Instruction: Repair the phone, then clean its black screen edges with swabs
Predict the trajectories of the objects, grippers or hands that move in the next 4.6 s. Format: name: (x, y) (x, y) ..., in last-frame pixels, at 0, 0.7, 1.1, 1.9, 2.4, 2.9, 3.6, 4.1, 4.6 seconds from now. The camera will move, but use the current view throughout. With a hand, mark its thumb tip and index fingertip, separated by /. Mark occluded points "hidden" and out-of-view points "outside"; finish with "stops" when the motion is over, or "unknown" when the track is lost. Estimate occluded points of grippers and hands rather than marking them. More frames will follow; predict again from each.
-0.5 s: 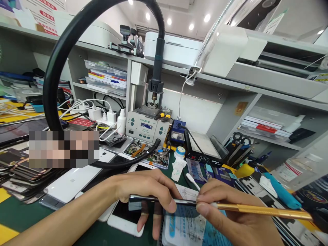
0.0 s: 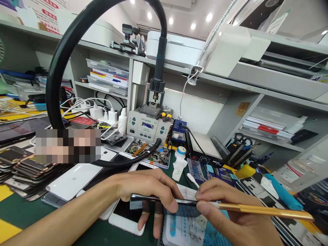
gold-handled precision knife: (252, 210) (250, 209) (251, 211) (254, 205) (256, 202) (244, 207) (243, 212) stops
left hand: (175, 213)/(189, 214) (175, 212)/(189, 212) (176, 212)/(188, 213) (175, 211)/(188, 213) (174, 210)/(187, 213) (177, 212)/(183, 211) (176, 216)/(187, 213) (177, 218)/(187, 212) (176, 221)/(189, 215)
right hand: (196, 199)/(194, 205) (195, 202)/(190, 206) (195, 200)/(193, 210) (200, 199)/(199, 210) (202, 196)/(202, 208) (189, 198)/(188, 209) (188, 202)/(182, 207) (188, 203)/(183, 212) (188, 204)/(183, 213)

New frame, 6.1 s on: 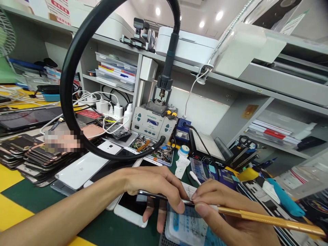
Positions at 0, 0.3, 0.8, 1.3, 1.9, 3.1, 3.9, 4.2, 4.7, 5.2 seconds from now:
gold-handled precision knife: (255, 217) (254, 214) (250, 206) (254, 209) (254, 221) (253, 220) (254, 221) (257, 222) (256, 224) (254, 223)
left hand: (185, 218)/(192, 212) (185, 218)/(193, 212) (183, 220)/(192, 212) (184, 229)/(195, 210) (184, 236)/(199, 213) (183, 232)/(199, 212) (184, 233)/(197, 211) stops
right hand: (195, 202)/(191, 211) (195, 203)/(191, 212) (198, 198)/(194, 208) (199, 199)/(196, 211) (198, 214)/(195, 224) (197, 213)/(194, 221) (197, 214)/(195, 221) (198, 212)/(196, 219) (198, 212)/(196, 220) (198, 215)/(196, 222)

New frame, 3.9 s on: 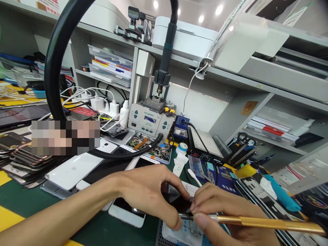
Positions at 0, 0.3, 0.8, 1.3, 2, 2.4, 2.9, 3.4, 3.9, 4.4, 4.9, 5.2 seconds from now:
gold-handled precision knife: (255, 222) (257, 223) (257, 225) (254, 223) (255, 223) (258, 223) (254, 225) (254, 225) (256, 223) (256, 220) (250, 211) (248, 214)
left hand: (180, 234)/(195, 210) (181, 234)/(195, 208) (181, 234)/(194, 208) (181, 234)/(194, 209) (181, 236)/(194, 208) (179, 237)/(195, 209) (180, 236)/(197, 212) (180, 236)/(196, 211) (180, 236)/(194, 206) (178, 236)/(193, 207) (180, 231)/(195, 214) (176, 236)/(194, 217)
right hand: (194, 214)/(192, 222) (196, 212)/(193, 220) (196, 211)/(193, 221) (196, 215)/(193, 223) (191, 211)/(191, 216) (193, 210)/(193, 216) (194, 214)/(191, 223) (195, 214)/(191, 224) (195, 214)/(193, 224) (196, 211)/(195, 225) (195, 206)/(193, 218) (192, 208)/(188, 218)

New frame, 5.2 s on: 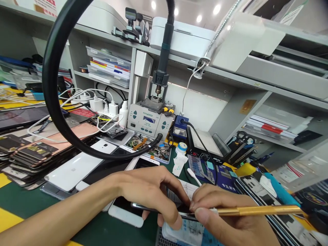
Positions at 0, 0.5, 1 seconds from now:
left hand: (175, 235)/(193, 216) (176, 236)/(194, 217) (182, 232)/(194, 214)
right hand: (191, 207)/(187, 217) (192, 211)/(188, 222) (191, 207)/(189, 223)

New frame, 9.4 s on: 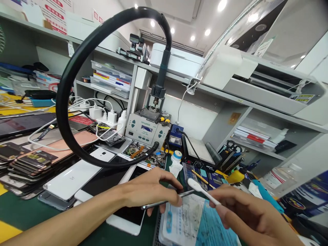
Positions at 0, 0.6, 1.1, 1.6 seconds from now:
black-screen smartphone: (167, 198) (168, 182) stops
white swab-like cleaning brush: (209, 197) (196, 185) (193, 189) (197, 183)
left hand: (183, 205)/(185, 195) (181, 180)/(180, 175) (177, 184)/(179, 174) (178, 183)/(179, 173)
right hand: (210, 205)/(198, 193) (200, 192)/(190, 180) (195, 195)/(186, 187) (200, 188)/(190, 179)

